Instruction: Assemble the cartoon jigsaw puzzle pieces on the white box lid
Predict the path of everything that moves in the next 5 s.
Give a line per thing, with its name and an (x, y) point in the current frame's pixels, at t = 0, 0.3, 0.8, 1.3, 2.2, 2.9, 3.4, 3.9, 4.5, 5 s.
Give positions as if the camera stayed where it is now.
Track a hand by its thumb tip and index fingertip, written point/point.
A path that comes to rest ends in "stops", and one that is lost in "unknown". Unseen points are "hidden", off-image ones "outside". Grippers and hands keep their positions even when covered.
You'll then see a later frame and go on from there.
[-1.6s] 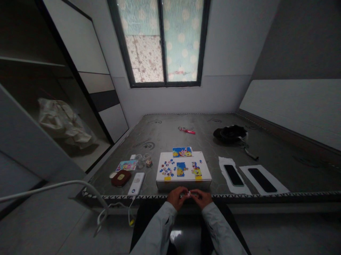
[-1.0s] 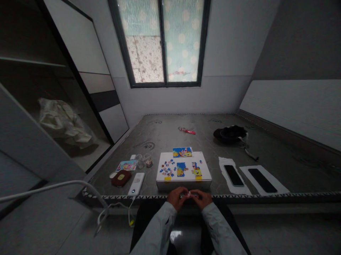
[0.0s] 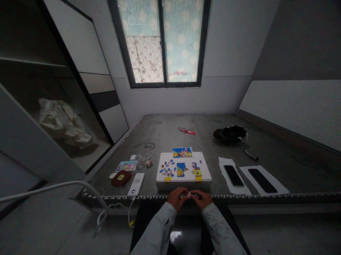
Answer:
right hand: (191, 195)/(190, 193) (191, 195)/(190, 193) (191, 195)/(190, 193) (191, 195)/(190, 193) (190, 194)/(191, 193) (190, 194)/(191, 193) (191, 195)/(191, 194) (190, 194)/(191, 195) (191, 194)/(191, 196) (173, 234)/(177, 226)

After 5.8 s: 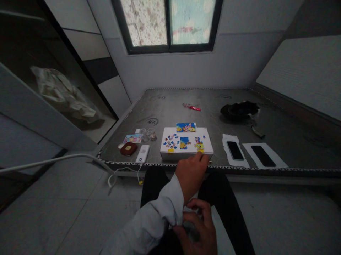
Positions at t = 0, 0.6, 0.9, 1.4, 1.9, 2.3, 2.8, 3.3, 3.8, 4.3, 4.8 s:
left hand: (206, 164)/(205, 162) (218, 190)/(218, 188) (221, 191)/(220, 189) (224, 189)/(222, 190) (222, 186)/(220, 190) (225, 186)/(223, 187) (226, 187)/(225, 188) (230, 192)/(229, 192) (235, 204)/(232, 202) (244, 229)/(240, 227) (248, 241)/(243, 235)
right hand: (180, 223)/(183, 221) (163, 253)/outside (166, 241)/outside (175, 230)/(168, 229) (173, 230)/(165, 231) (176, 231)/(168, 230) (176, 235)/(166, 234) (168, 252)/(163, 253) outside unknown

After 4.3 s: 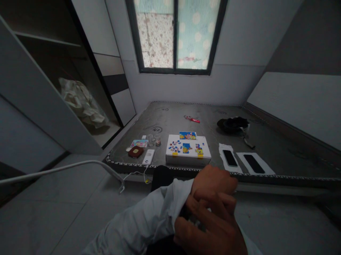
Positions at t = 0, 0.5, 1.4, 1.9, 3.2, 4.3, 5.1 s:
left hand: (229, 188)/(227, 191) (231, 194)/(229, 194) (215, 181)/(212, 179) (189, 167)/(189, 168) (193, 169)/(192, 171) (192, 169)/(192, 169) (192, 169)/(192, 169)
right hand: (182, 213)/(177, 222) (179, 225)/(173, 225) (178, 209)/(188, 206) (190, 185)/(192, 178) (193, 170)/(192, 169) stops

